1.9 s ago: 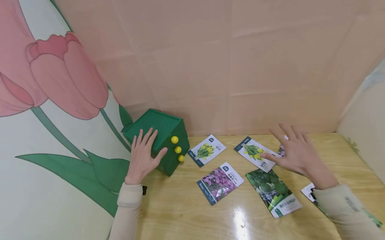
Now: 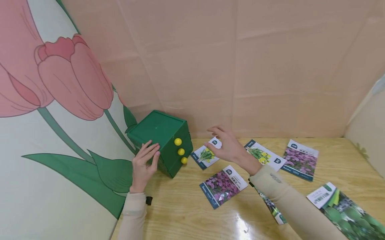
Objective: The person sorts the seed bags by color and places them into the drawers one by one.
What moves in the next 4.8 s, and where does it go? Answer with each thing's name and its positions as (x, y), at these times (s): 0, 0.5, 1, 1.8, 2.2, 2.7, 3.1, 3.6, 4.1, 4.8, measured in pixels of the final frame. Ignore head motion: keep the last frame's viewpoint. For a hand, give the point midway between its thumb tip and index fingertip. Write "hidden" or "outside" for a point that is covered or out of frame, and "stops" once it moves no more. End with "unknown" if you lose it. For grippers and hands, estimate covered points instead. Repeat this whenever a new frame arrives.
green top drawer with yellow knob: (175, 141) (175, 141) (175, 141) (175, 141) (174, 141) (175, 142) (177, 142) (178, 143) (180, 144) (182, 146)
right hand: (213, 137) (202, 140) (194, 142) (186, 144) (183, 144) (185, 144) (188, 146) (190, 147) (194, 149) (199, 151)

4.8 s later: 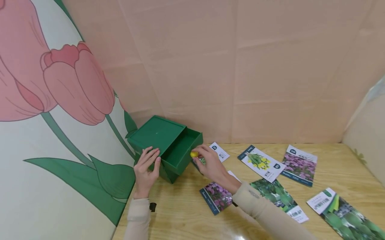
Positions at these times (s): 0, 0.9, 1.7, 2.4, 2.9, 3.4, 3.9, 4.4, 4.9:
green top drawer with yellow knob: (182, 150) (184, 151) (186, 152) (187, 153) stops
right hand: (199, 156) (203, 158) (207, 161) (209, 163) (212, 164) (214, 166) (215, 165) (225, 165) (232, 167)

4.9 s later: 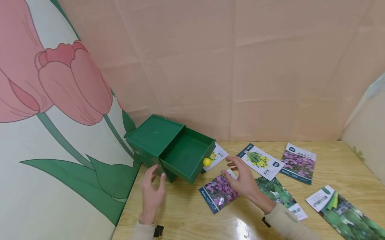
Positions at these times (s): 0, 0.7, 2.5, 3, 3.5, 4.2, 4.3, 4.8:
left hand: (168, 170) (179, 182) (204, 171) (207, 170) (208, 167) unknown
right hand: (231, 166) (235, 169) (229, 148) (229, 149) (229, 150) (232, 152) stops

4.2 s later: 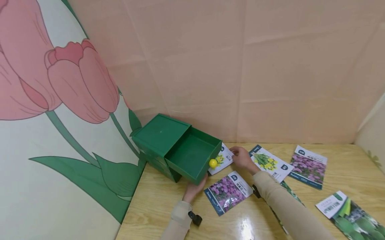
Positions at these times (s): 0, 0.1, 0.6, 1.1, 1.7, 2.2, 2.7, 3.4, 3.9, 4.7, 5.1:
white seed packet with yellow flowers: (221, 159) (221, 159) (221, 159) (223, 163) (226, 167) (230, 172) (234, 175) (236, 178) (238, 177) (232, 172) (227, 168)
right hand: (239, 153) (239, 153) (242, 155) (245, 157) (250, 159) (254, 161) (257, 162) (261, 164) (265, 164) (262, 159) (259, 155)

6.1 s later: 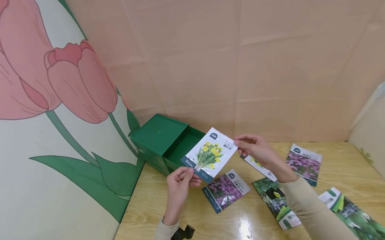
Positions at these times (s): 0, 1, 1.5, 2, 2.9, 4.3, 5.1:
white seed packet with yellow flowers: (209, 155) (198, 151) (195, 149) (192, 147) (188, 147) (189, 151) (189, 151)
left hand: (202, 171) (191, 165) (188, 163) (187, 162) (182, 160) (191, 161) (220, 169)
right hand: (240, 142) (229, 139) (225, 136) (221, 134) (216, 135) (226, 132) (262, 131)

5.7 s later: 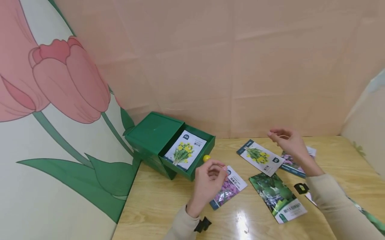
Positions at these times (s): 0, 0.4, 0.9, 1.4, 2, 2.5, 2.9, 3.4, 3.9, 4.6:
white seed packet with yellow flowers: (260, 157) (260, 157) (260, 157) (260, 157) (260, 157) (258, 156) (258, 156) (258, 158) (260, 159) (265, 164)
left hand: (233, 167) (242, 164) (245, 160) (248, 158) (250, 156) (247, 155) (247, 155) (249, 156) (249, 157) (252, 160)
right hand: (276, 132) (282, 136) (284, 143) (284, 152) (286, 160) (286, 162) (285, 163) (286, 163) (288, 157) (287, 153)

